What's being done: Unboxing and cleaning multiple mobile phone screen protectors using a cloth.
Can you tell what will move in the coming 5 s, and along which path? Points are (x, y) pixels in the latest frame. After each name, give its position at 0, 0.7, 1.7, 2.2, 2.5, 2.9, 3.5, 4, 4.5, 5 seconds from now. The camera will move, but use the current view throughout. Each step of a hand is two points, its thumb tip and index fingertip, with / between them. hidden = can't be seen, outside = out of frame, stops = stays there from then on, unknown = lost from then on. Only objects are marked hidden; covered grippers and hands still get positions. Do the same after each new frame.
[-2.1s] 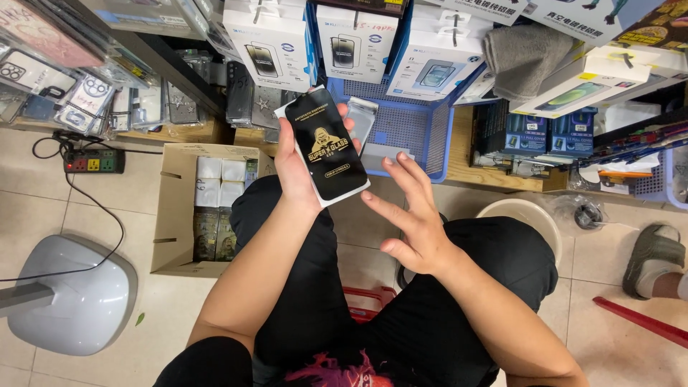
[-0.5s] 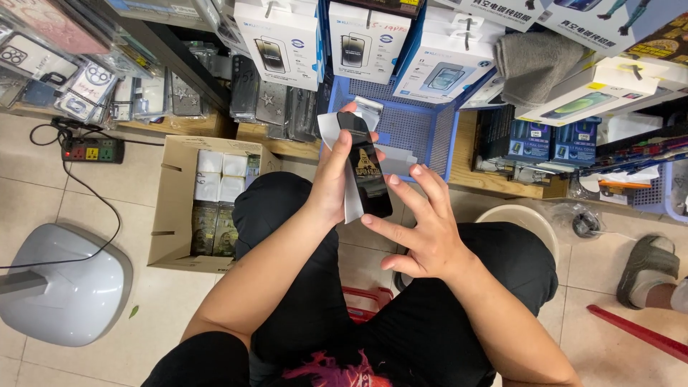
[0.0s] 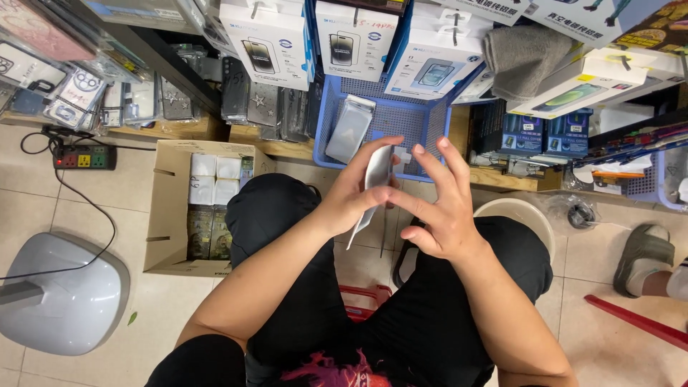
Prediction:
black glass screen protector with gold logo: (385, 183) (404, 187) (451, 185) (453, 185) (460, 185) (464, 172) (490, 156) (473, 154) hidden hidden
white paper sleeve: (372, 190) (390, 182) hidden hidden (346, 238) (361, 161) (397, 167) (399, 164) (391, 184) (389, 182)
left hand: (392, 193)/(398, 139) (418, 210)/(397, 136) outside/(523, 386) (418, 350)/outside (339, 262)/(347, 142) (358, 148)/(384, 118) (394, 169)/(393, 170) (390, 166)/(402, 162) (400, 168)/(397, 176) (401, 162)/(392, 176)
right hand: (403, 242)/(384, 192) (403, 192)/(410, 139) (506, 161)/(444, 130) (513, 161)/(440, 133) (519, 157)/(455, 131) (529, 151)/(448, 131) (558, 156)/(536, 120) (519, 148)/(521, 134) (406, 176)/(414, 143) (400, 183)/(416, 151)

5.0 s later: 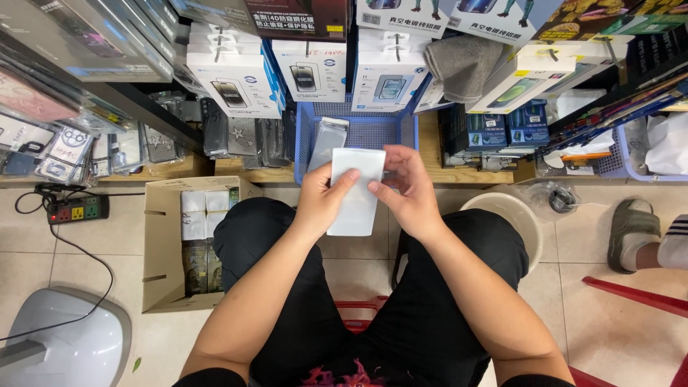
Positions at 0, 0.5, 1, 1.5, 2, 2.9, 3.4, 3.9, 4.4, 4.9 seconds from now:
white paper sleeve: (355, 191) (341, 183) (377, 209) (339, 201) (353, 162) (338, 139) hidden hidden hidden hidden
stack of white-sleeved screen protectors: (329, 140) (329, 140) (329, 140) (329, 140) (323, 157) (332, 122) (333, 122) (331, 133) (341, 139) (333, 256)
left hand: (360, 171)/(356, 185) (305, 141)/(322, 148) (376, 196)/(362, 203) (327, 165)/(328, 184) (326, 135)/(325, 138) (341, 146)/(323, 143) (338, 139)/(323, 130) (333, 152)/(321, 137) (350, 139)/(336, 128) (350, 223)/(349, 190)
right hand: (366, 191)/(376, 160) (334, 222)/(337, 242) (392, 163)/(389, 183) (345, 204)/(338, 204) (349, 163)/(358, 162) (340, 150)/(347, 151) (337, 142)/(342, 141) (336, 150)/(345, 137) (346, 146)/(349, 139) (347, 259)/(345, 258)

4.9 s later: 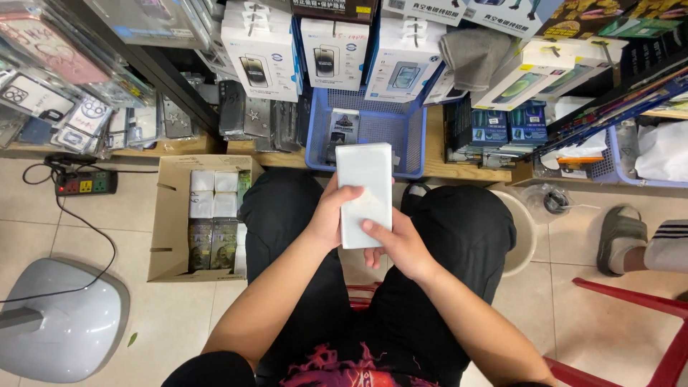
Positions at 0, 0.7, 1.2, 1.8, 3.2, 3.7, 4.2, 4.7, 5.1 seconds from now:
stack of white-sleeved screen protectors: (364, 195) (364, 206) (368, 225) (370, 215) (378, 217) stops
left hand: (370, 186)/(368, 160) (364, 208)/(376, 188) (371, 228)/(376, 204) (375, 219)/(373, 199) (368, 221)/(370, 208) (361, 216)/(368, 209) (349, 210)/(361, 216) (356, 207)/(363, 211) (349, 208)/(363, 212)
right hand: (363, 223)/(359, 224) (358, 236)/(351, 242) (366, 252)/(359, 268) (373, 234)/(359, 257) (387, 238)/(367, 255) (392, 238)/(370, 254) (396, 238)/(372, 251) (396, 238)/(373, 249) (401, 233)/(376, 245)

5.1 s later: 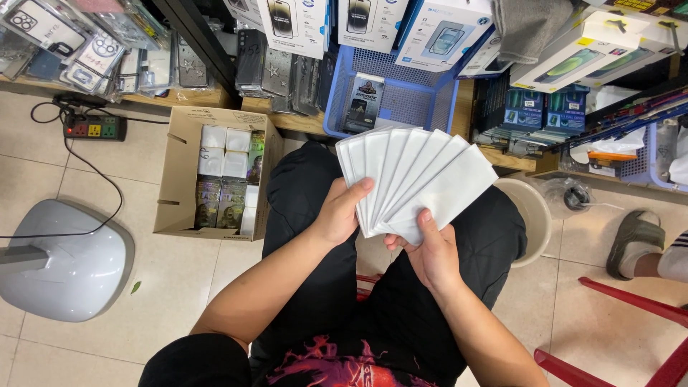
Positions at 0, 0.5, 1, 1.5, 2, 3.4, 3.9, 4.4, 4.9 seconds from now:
stack of white-sleeved screen protectors: (411, 181) (412, 180) (416, 175) (429, 181) (353, 210) (526, 166) (524, 167) (496, 151) (444, 221)
anti-static screen protector retail box: (363, 103) (363, 103) (363, 103) (363, 103) (363, 103) (368, 94) (371, 96) (360, 98) (395, 205)
left hand: (375, 174)/(390, 179) (374, 175)/(386, 169) (371, 172)/(386, 161) (351, 174)/(364, 138) (362, 221)/(348, 187) (367, 102)/(355, 96) (371, 111)/(357, 82) (359, 123)/(350, 96) (395, 232)/(381, 170)
right hand: (426, 207)/(397, 217) (430, 209)/(400, 214) (437, 206)/(407, 211) (412, 218)/(416, 217) (351, 215)/(372, 185) (501, 174)/(517, 161) (501, 177)/(508, 161) (479, 156)/(485, 137) (425, 241)/(431, 224)

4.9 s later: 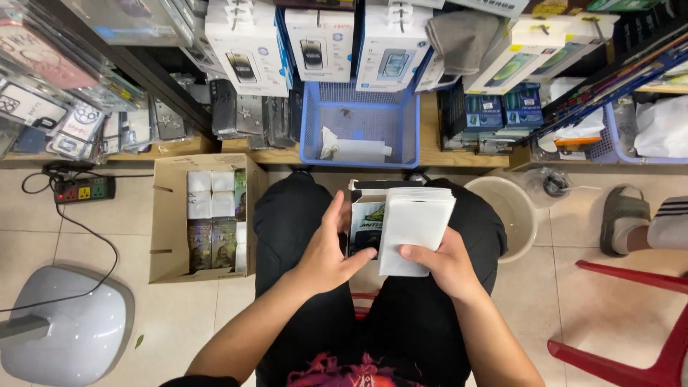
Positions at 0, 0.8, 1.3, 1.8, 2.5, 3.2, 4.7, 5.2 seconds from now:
stack of white-sleeved screen protectors: (415, 230) (453, 259) (432, 282) (406, 291) (303, 251) hidden hidden hidden
anti-static screen protector retail box: (367, 223) (375, 292) (366, 308) (350, 304) (302, 243) (291, 244) (275, 240) (163, 229)
left hand: (371, 248)/(348, 193) (362, 297)/(358, 262) (357, 310)/(353, 268) (354, 309)/(348, 287) (288, 262)/(268, 247) (268, 260)/(245, 247) (311, 269)/(245, 269) (166, 228)/(138, 212)
right hand: (401, 252)/(403, 235) (416, 284)/(425, 258) (380, 314)/(389, 280) (375, 315)/(389, 276) (304, 266)/(304, 247) (317, 247)/(329, 228) (300, 268)/(317, 263) (374, 251)/(370, 235)

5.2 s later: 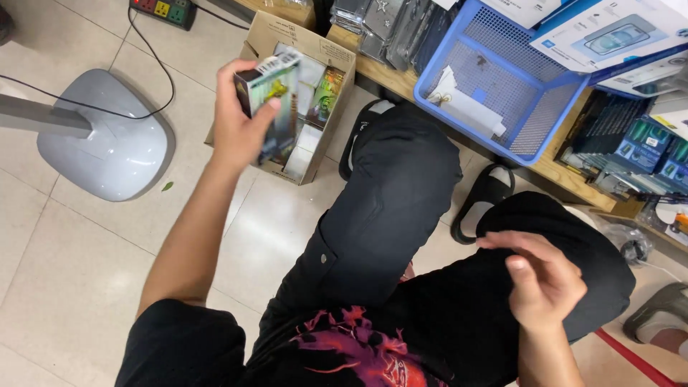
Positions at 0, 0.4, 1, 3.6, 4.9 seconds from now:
anti-static screen protector retail box: (271, 105) (284, 116) (282, 114) hidden (433, 82)
anti-static screen protector retail box: hidden hidden hidden outside (606, 60)
left hand: (277, 106)/(257, 72) (280, 113)/(279, 101) (295, 128)/(287, 105) (448, 112)/(446, 84) (645, 12)/outside
right hand: (512, 260)/(510, 238) (572, 262)/(560, 243) (540, 238)/(528, 219) outside outside

